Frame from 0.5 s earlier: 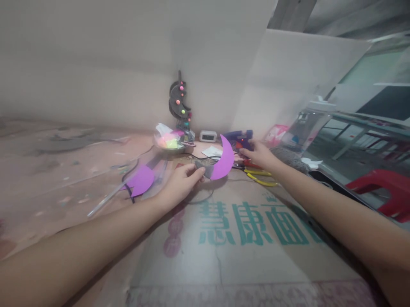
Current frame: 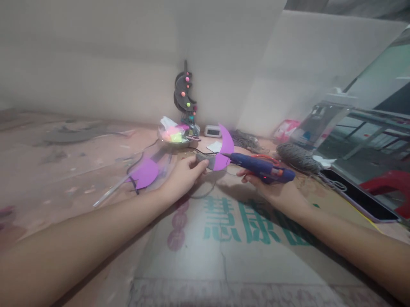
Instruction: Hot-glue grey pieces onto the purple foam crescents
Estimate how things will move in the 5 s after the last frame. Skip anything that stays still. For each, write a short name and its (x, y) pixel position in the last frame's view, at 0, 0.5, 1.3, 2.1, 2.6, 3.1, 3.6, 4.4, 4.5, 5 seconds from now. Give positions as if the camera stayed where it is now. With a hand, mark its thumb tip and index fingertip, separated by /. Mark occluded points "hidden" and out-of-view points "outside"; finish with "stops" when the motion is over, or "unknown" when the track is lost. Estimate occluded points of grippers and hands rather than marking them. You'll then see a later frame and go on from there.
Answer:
blue hot glue gun: (263, 169) (252, 177) (250, 178) (250, 178) (250, 177) (251, 176) (252, 174) (254, 172) stops
right hand: (246, 174)/(245, 173) (240, 181)/(244, 183) (240, 182)/(245, 183) (238, 183)/(243, 184) (238, 182)/(246, 185) (241, 181)/(247, 182) (241, 178)/(248, 179) (242, 175)/(243, 171) stops

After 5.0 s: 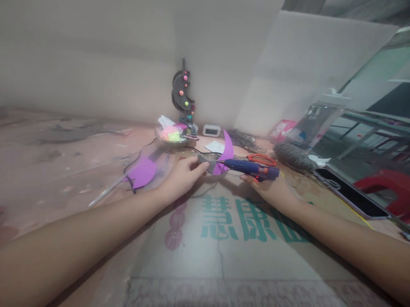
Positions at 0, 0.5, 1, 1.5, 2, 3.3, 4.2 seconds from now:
purple foam crescent with grey yarn: (227, 153) (230, 152) (226, 151) (223, 150) (233, 157) (236, 146) (216, 134)
blue hot glue gun: (252, 169) (253, 169) (252, 173) (265, 158) (242, 132) (231, 139) (231, 139)
left hand: (209, 163)/(201, 176) (210, 164)/(201, 176) (206, 160)/(201, 172) (205, 158)/(200, 170) (211, 164)/(205, 176) (216, 166)/(214, 167) (210, 155)/(207, 159)
right hand: (241, 173)/(243, 169) (242, 172)/(245, 169) (241, 176)/(244, 177) (253, 163)/(250, 167) (236, 138)/(239, 136) (236, 155)/(231, 161) (220, 174)/(218, 158)

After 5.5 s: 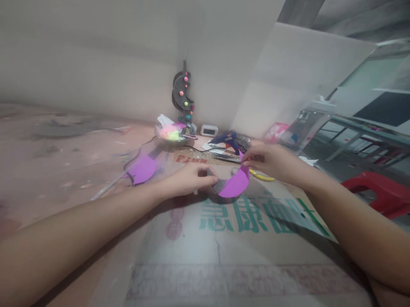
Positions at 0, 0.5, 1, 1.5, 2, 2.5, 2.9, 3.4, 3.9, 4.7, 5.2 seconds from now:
purple foam crescent with grey yarn: (238, 182) (246, 191) (242, 178) (237, 162) (241, 173) (228, 151) (229, 152) (234, 155) (235, 157) (231, 154) (229, 152)
left hand: (219, 180)/(217, 183) (221, 188)/(219, 190) (216, 174)/(212, 179) (215, 167)/(210, 173) (218, 174)/(211, 179) (214, 166)/(210, 169) (215, 168)/(211, 172) (217, 177)/(212, 177) (217, 181)/(213, 181) (217, 175)/(212, 177) (216, 173)/(211, 175)
right hand: (245, 162)/(243, 165) (248, 155)/(247, 158) (232, 165)/(226, 155) (228, 176)/(221, 169) (223, 171)/(223, 171) (234, 160)/(229, 166) (230, 164)/(224, 174) (220, 174)/(224, 182) (221, 171)/(225, 180) (222, 170)/(225, 180) (219, 175)/(222, 182)

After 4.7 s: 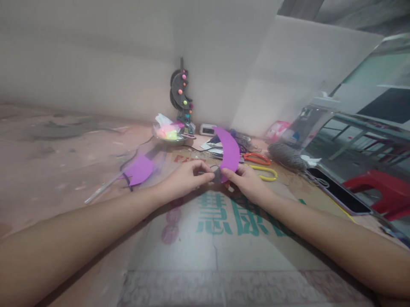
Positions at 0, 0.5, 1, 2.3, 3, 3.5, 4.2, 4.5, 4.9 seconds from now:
purple foam crescent with grey yarn: (230, 153) (227, 151) (225, 151) (220, 187) (218, 192) (218, 196) (218, 198) (218, 197) (208, 165)
left hand: (215, 176)/(210, 177) (214, 174)/(209, 176) (214, 170)/(210, 175) (201, 149)/(211, 168) (211, 164)/(206, 174) (210, 167)/(206, 176) (211, 169)/(206, 178) (212, 167)/(205, 179) (192, 146)/(190, 157)
right hand: (221, 170)/(224, 181) (217, 176)/(221, 183) (217, 177)/(217, 179) (226, 163)/(230, 172) (223, 166)/(226, 176) (222, 168)/(224, 176) (221, 167)/(225, 180) (219, 170)/(223, 180) (219, 179)/(213, 174)

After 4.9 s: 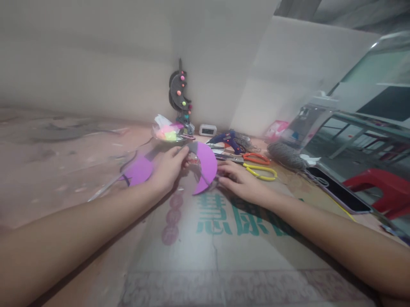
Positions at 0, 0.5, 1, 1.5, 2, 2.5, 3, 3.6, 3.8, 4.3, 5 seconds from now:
purple foam crescent with grey yarn: (208, 165) (205, 163) (210, 175) (212, 178) (213, 179) (212, 179) (210, 185) (209, 189) stops
blue hot glue gun: (226, 140) (226, 140) (226, 140) (226, 140) (225, 137) (234, 130) (238, 164) (230, 172) stops
left hand: (191, 147)/(190, 157) (188, 145)/(187, 154) (199, 151)/(196, 162) (199, 154)/(196, 166) (200, 155)/(196, 166) (200, 156)/(196, 166) (201, 158)/(196, 168) stops
right hand: (218, 179)/(213, 175) (220, 256)/(204, 257) (243, 156)/(247, 164) (244, 157)/(244, 145) (232, 143)/(234, 138) (230, 141)/(232, 143) (235, 172)/(237, 175) (230, 179)/(238, 181) stops

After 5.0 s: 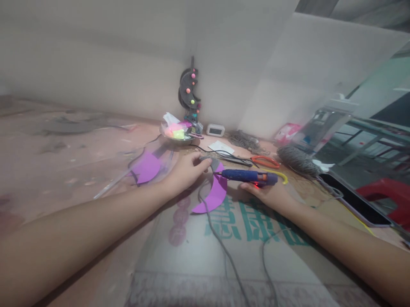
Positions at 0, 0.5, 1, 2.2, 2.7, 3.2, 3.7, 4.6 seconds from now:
blue hot glue gun: (250, 177) (250, 177) (252, 175) (255, 172) (255, 170) (258, 167) (253, 179) (250, 178)
right hand: (239, 181)/(245, 183) (239, 182)/(245, 183) (242, 180)/(247, 182) (242, 175)/(247, 177) (243, 174)/(247, 172) (247, 171)/(251, 172) (242, 185)/(246, 184) (242, 185)/(247, 185)

